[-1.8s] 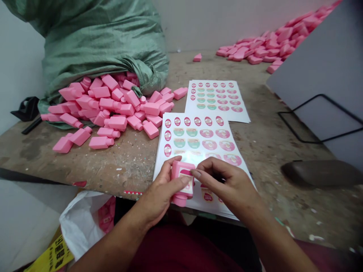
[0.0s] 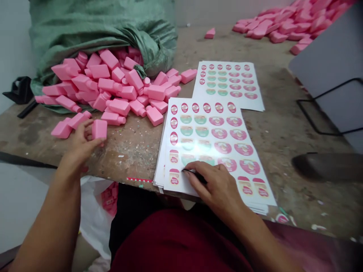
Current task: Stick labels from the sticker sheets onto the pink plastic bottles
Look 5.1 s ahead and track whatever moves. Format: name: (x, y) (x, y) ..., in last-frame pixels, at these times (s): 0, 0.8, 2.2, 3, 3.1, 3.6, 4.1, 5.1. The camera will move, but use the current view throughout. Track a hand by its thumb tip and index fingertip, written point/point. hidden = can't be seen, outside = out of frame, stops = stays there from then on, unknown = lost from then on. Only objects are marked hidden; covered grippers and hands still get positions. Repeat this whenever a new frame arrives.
pink plastic bottle: hidden (168, 147) (176, 155) (183, 165) (183, 166) (181, 173) (86, 210) hidden
pink plastic bottle: (113, 119) (113, 119) (113, 119) (113, 119) (113, 119) (113, 119) (113, 119) (196, 154)
black tweezers: (196, 175) (193, 174) (213, 161) (217, 157) (215, 158) (201, 161) (193, 162) (251, 172)
pink and cream label: (174, 178) (174, 178) (186, 169) (190, 163) (189, 164) (185, 170) hidden hidden
right hand: (189, 171)/(186, 172) (188, 168)/(187, 172) (195, 157)/(197, 164) (196, 153)/(201, 162) (196, 153)/(200, 162) (188, 156)/(192, 146) (180, 161)/(181, 158) (236, 166)/(232, 168)

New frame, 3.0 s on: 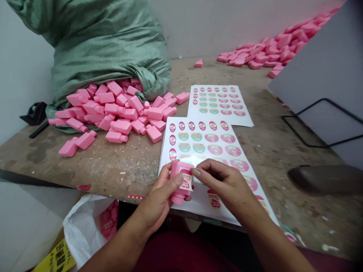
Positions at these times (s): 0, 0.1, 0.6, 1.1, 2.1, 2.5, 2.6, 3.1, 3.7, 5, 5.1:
pink plastic bottle: (180, 181) (180, 182) (178, 189) (87, 231) hidden hidden hidden hidden hidden hidden hidden
pink plastic bottle: (116, 138) (116, 138) (116, 138) (116, 138) (191, 170) (177, 170) (177, 166) (170, 147) (170, 147) (184, 178) (183, 178)
black tweezers: (210, 173) (209, 174) (197, 177) (191, 178) (244, 187) (228, 182) (209, 180) (189, 171) (189, 169) (210, 172) (210, 172)
pink and cream label: (173, 173) (173, 173) (173, 173) (173, 173) (173, 173) (173, 173) (173, 173) (173, 173) (173, 173) (187, 179) (186, 178)
left hand: (183, 172)/(184, 165) (189, 177)/(185, 165) (192, 192)/(185, 173) (101, 184)/(105, 168) (196, 171)/(191, 157) (181, 170)/(179, 160) (180, 163)/(179, 152) (174, 144)/(177, 135) (174, 145)/(175, 139) (170, 155)/(182, 155) (169, 155)/(182, 154)
right hand: (191, 169)/(197, 178) (191, 169)/(196, 178) (184, 173)/(188, 163) (178, 177)/(180, 174) (230, 181)/(228, 183) (216, 177)/(213, 177) (202, 176)/(199, 176) (184, 168)/(183, 171) (182, 167)/(183, 170) (192, 168)/(197, 176) (192, 168)/(198, 176)

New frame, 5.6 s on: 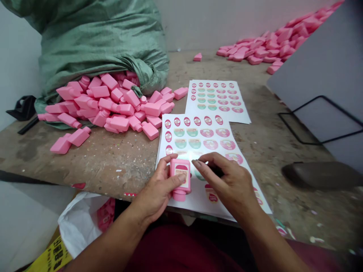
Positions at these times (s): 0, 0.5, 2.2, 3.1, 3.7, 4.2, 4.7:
pink plastic bottle: (180, 178) (110, 223) hidden hidden hidden hidden hidden
pink plastic bottle: hidden hidden (176, 168) (186, 168) (188, 168) (194, 168) (194, 168)
black tweezers: (211, 168) (226, 174) (331, 220) (228, 194) (223, 193) (220, 193) (218, 192)
pink and cream label: (181, 176) (115, 220) hidden hidden hidden hidden hidden
left hand: (189, 173)/(178, 156) (119, 232)/(126, 194) (180, 175)/(167, 159) (201, 172)/(190, 161) (201, 165)/(193, 158) (204, 166)/(198, 159) (205, 167)/(199, 161)
right hand: (194, 163)/(197, 168) (206, 171)/(210, 168) (313, 225)/(299, 214) (217, 188)/(213, 187) (214, 189)/(211, 188) (213, 186)/(211, 188) (212, 186)/(210, 189)

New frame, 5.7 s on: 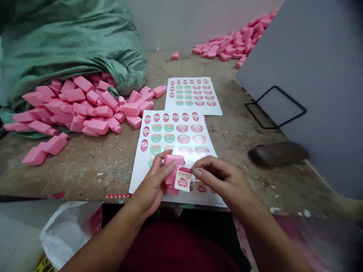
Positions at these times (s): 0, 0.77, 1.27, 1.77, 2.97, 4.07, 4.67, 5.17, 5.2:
pink plastic bottle: (173, 173) (176, 180) (112, 213) hidden hidden hidden hidden hidden hidden
pink plastic bottle: (96, 126) (96, 126) (96, 126) hidden (173, 162) stops
black tweezers: (209, 171) (204, 170) (199, 170) (203, 166) (206, 182) (205, 181) (204, 181) (223, 176) (223, 177)
pink and cream label: (183, 179) (179, 177) (114, 216) hidden hidden hidden hidden hidden hidden
pink and cream label: (190, 184) (190, 184) (190, 184) (190, 184) (190, 184) (190, 184) (190, 184) (196, 178) (196, 179)
left hand: (175, 159)/(173, 152) (183, 170)/(177, 159) (112, 239)/(126, 192) (98, 132)/(101, 124) (177, 158)/(176, 151) (177, 158)/(178, 150) (175, 156)/(178, 153) (178, 159)/(178, 153) (179, 159)/(178, 153)
right hand: (191, 169)/(194, 174) (191, 165)/(193, 171) (182, 172)/(186, 166) (198, 169)/(196, 169) (198, 177)/(198, 180) (198, 176)/(199, 181) (194, 176)/(199, 181) (201, 171)/(210, 179) (201, 171)/(210, 179)

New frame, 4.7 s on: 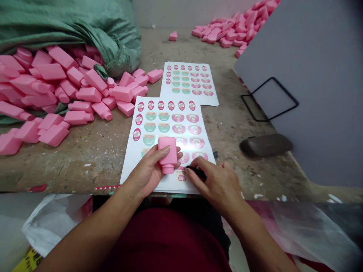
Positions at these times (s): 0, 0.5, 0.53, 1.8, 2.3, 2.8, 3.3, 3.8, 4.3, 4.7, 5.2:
pink plastic bottle: (167, 153) (168, 155) (168, 156) (176, 174) (37, 263) hidden hidden hidden hidden hidden hidden
pink plastic bottle: (54, 134) (54, 134) (54, 134) (54, 134) (54, 134) (56, 135) (174, 178) (181, 153) stops
black tweezers: (197, 172) (217, 167) (217, 168) (215, 158) (211, 164) (207, 169) (205, 184) (220, 175) (209, 175) stops
pink and cream label: (181, 175) (189, 169) (189, 170) (178, 170) hidden hidden hidden hidden hidden hidden hidden
left hand: (169, 146)/(173, 143) (173, 150)/(172, 143) (173, 150)/(172, 143) (185, 166)/(175, 152) (52, 238)/(67, 195) (68, 137)/(56, 133) (160, 165)/(158, 152) (188, 150)/(183, 140) (188, 150)/(182, 142) (188, 152)/(184, 143) (185, 150)/(183, 141)
right hand: (188, 167)/(192, 171) (196, 162)/(204, 169) (196, 162)/(204, 170) (195, 153)/(198, 159) unknown

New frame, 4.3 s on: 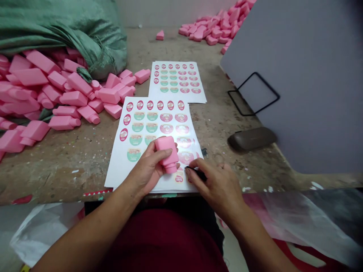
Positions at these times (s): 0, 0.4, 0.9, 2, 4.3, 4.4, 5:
pink plastic bottle: (35, 132) (35, 132) (35, 132) (35, 132) (35, 126) (55, 130) (181, 153)
black tweezers: (197, 173) (195, 172) (196, 171) (220, 163) (214, 176) (210, 174) (211, 174)
pink and cream label: (179, 177) (179, 177) (179, 177) (192, 168) hidden hidden hidden
left hand: (173, 150)/(168, 142) (173, 151)/(170, 142) (170, 150)/(169, 141) (172, 150)/(168, 139) (50, 134)/(34, 127) unknown
right hand: (189, 168)/(190, 171) (188, 167)/(189, 171) (188, 167)/(190, 170) (199, 159)/(208, 167) (203, 169)/(199, 170) (201, 171)/(198, 171) (204, 169)/(200, 171)

